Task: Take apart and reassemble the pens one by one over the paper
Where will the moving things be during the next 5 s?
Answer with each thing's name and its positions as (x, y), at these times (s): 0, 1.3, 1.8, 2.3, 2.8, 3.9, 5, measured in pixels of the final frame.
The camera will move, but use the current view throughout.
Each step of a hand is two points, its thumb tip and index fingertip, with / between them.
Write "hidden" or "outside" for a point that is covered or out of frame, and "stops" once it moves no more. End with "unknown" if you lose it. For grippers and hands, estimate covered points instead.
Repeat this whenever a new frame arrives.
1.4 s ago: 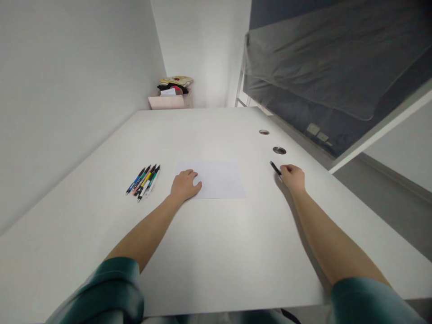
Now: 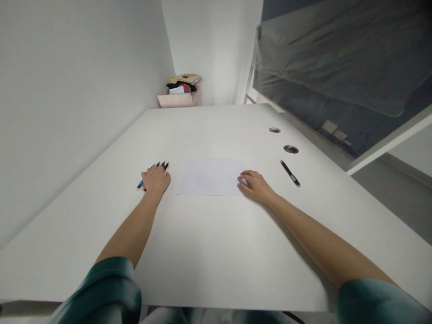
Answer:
left hand: (167, 173)/(163, 172) (211, 171)/(206, 171) (211, 173)/(210, 172) stops
right hand: (239, 184)/(237, 180) (232, 178)/(230, 174) (240, 173)/(238, 173) (239, 174)/(242, 174) stops

